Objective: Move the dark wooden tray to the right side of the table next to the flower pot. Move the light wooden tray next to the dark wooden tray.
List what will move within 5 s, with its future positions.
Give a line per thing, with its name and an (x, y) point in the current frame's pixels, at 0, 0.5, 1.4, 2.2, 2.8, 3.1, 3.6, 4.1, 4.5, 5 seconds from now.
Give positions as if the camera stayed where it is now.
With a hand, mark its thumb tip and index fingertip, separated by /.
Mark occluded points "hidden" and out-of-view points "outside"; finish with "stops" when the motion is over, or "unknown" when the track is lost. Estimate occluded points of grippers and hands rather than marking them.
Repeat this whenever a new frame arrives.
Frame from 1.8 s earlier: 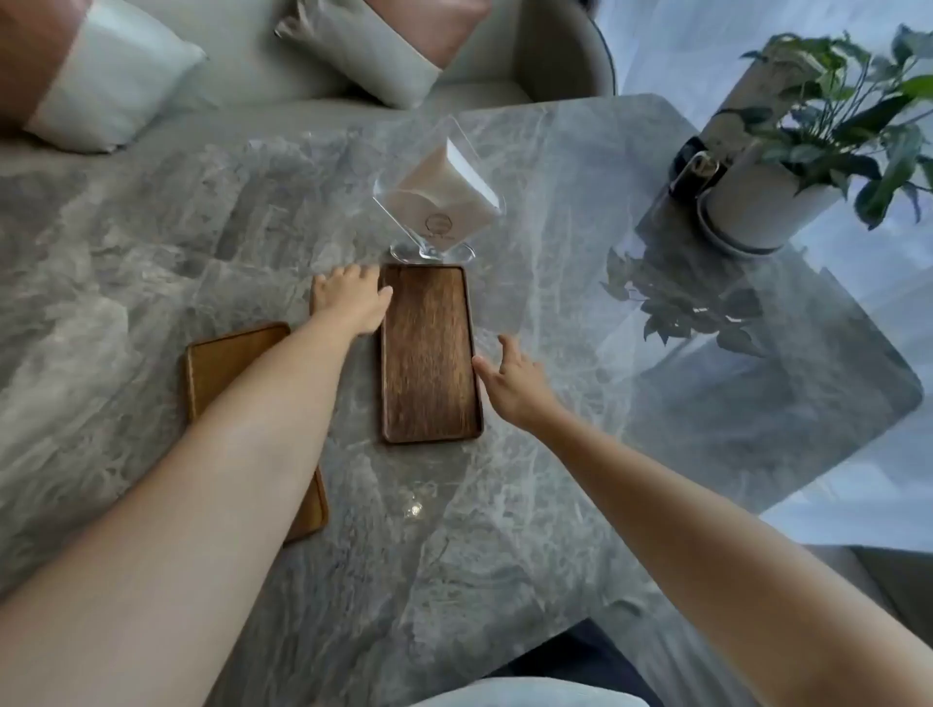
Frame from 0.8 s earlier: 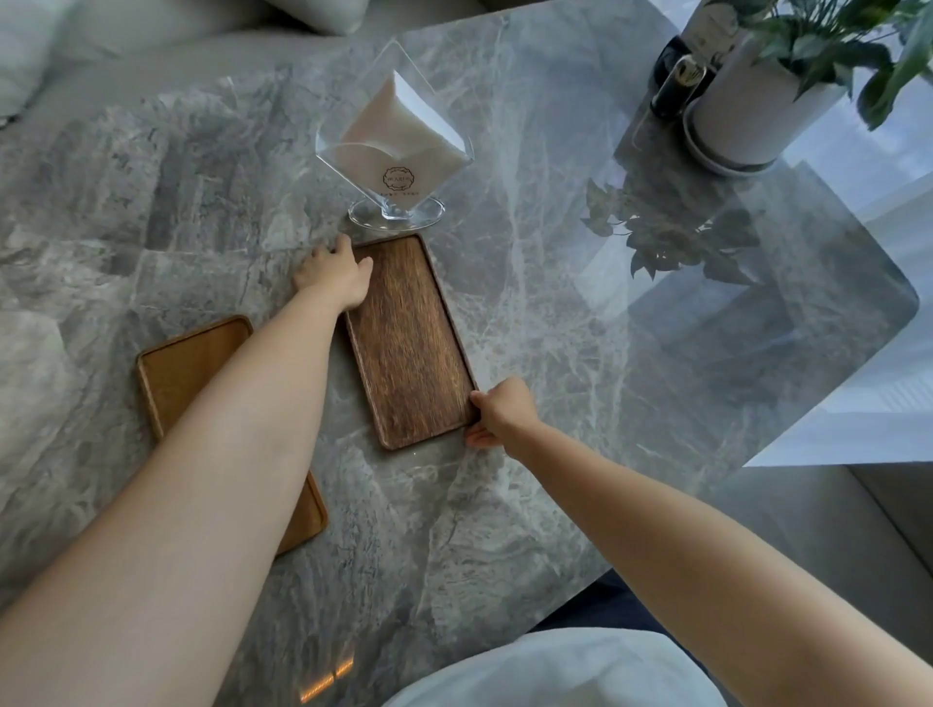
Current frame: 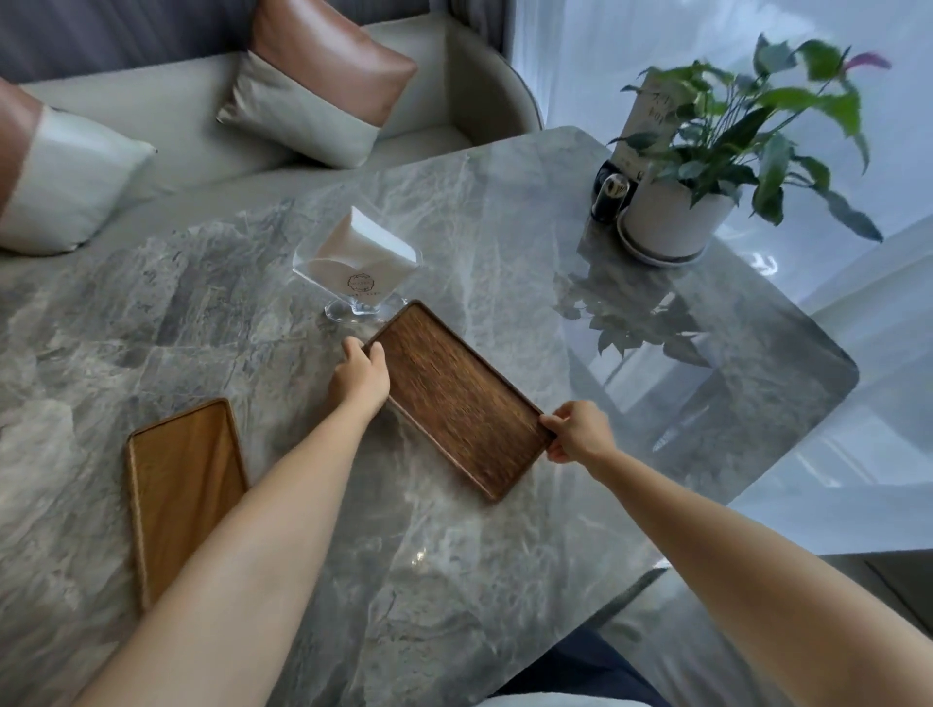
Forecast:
dark wooden tray: (458, 399) (580, 312) (607, 278) (607, 271) stops
light wooden tray: (192, 503) (192, 503) (192, 503) (192, 503) (192, 503) (192, 503) (192, 503) (192, 503) (205, 517) (211, 529)
left hand: (371, 344)/(360, 354) (503, 252)/(484, 262) (554, 221)/(531, 231) (562, 224)/(535, 217) (492, 197)/(474, 151) (322, 231)/(289, 176) (97, 407)/(53, 362) (136, 438)/(111, 413) (157, 435)/(143, 418) (135, 452)/(118, 451)
right hand: (541, 413)/(547, 433) (658, 332)/(662, 344) (676, 295)/(677, 299) (675, 279)/(679, 285) (576, 209)/(603, 161) (421, 230)/(443, 157) (186, 402)/(209, 319) (216, 527)/(258, 490) (257, 566)/(281, 568) (290, 561)/(292, 571)

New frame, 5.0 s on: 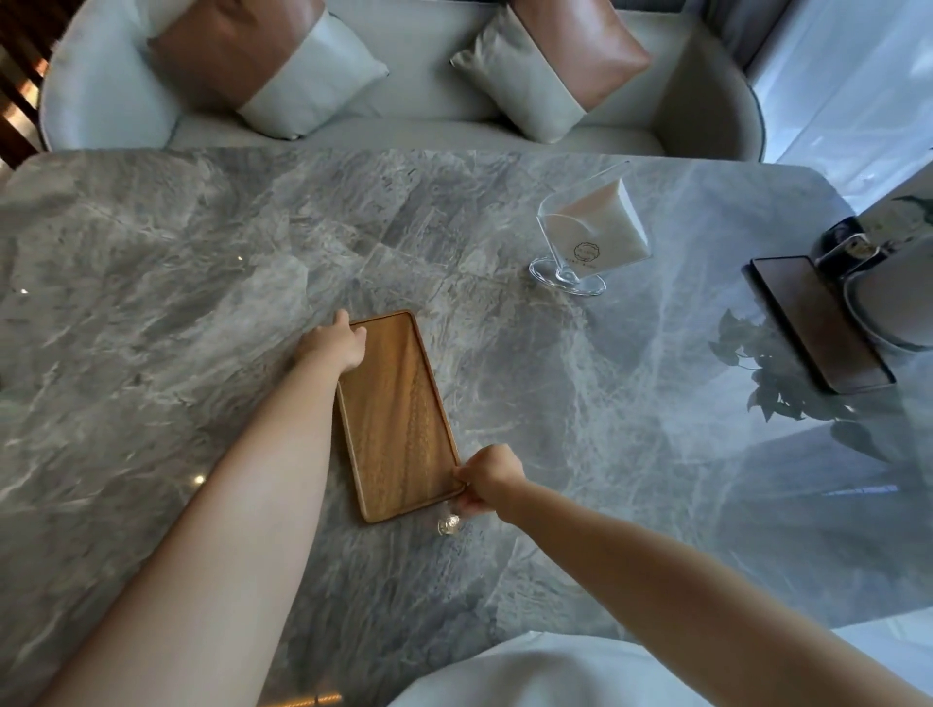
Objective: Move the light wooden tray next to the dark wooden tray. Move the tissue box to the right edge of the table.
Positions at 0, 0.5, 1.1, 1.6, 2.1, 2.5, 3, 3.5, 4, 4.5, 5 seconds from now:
light wooden tray: (395, 415) (491, 317) (757, 264) (795, 316) (771, 329) (762, 332) (760, 327) stops
clear acrylic tissue holder with white tissues: (592, 232) (592, 232) (592, 232) (592, 232) (592, 232) (592, 232) (592, 232) (592, 232) (592, 232) (592, 235) (594, 255)
left hand: (358, 326)/(337, 320) (423, 219)/(398, 219) (691, 158)/(653, 151) (743, 235)/(710, 228) (723, 255)/(691, 248) (717, 261)/(687, 249) (723, 267)/(689, 252) (771, 210)/(743, 175) (629, 206)/(610, 115) (577, 248)/(569, 177) (581, 259)/(568, 208)
right hand: (457, 471)/(462, 480) (564, 369)/(566, 378) (830, 325)/(841, 340) (854, 366)/(869, 380) (822, 374)/(847, 388) (812, 375)/(840, 387) (809, 372)/(815, 399) (843, 265)/(857, 269) (682, 212)/(718, 156) (618, 248)/(645, 194) (632, 260)/(650, 219)

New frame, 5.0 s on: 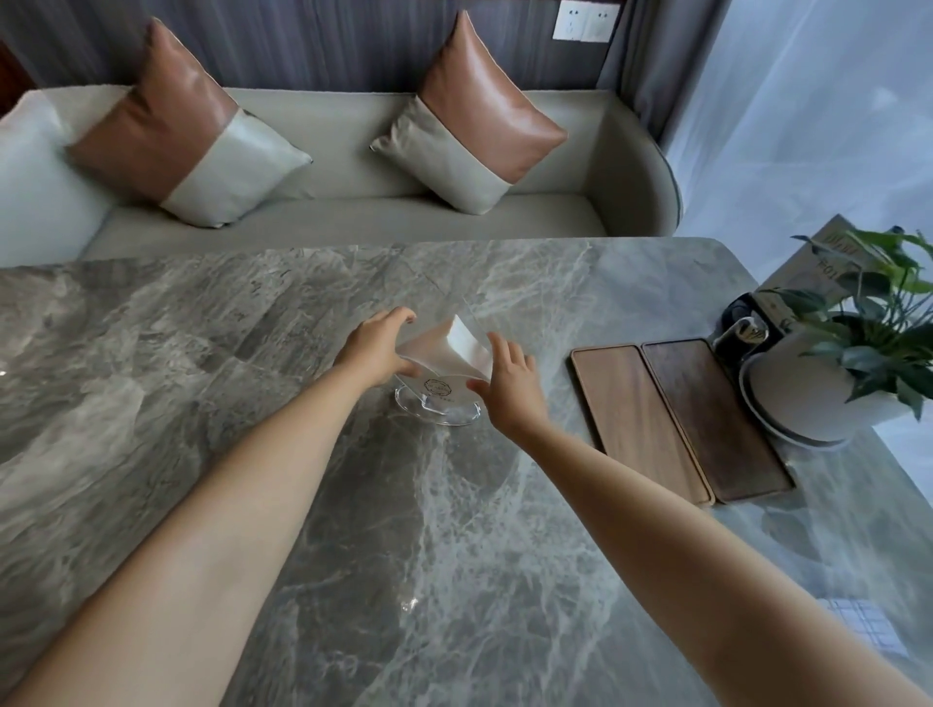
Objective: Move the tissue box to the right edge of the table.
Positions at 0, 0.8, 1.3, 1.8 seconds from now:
clear acrylic tissue holder with white tissues: (443, 364) (647, 451) outside outside
left hand: (420, 375)/(409, 318) (623, 464)/(614, 387) outside outside
right hand: (469, 377)/(491, 328) (687, 481)/(712, 418) outside outside

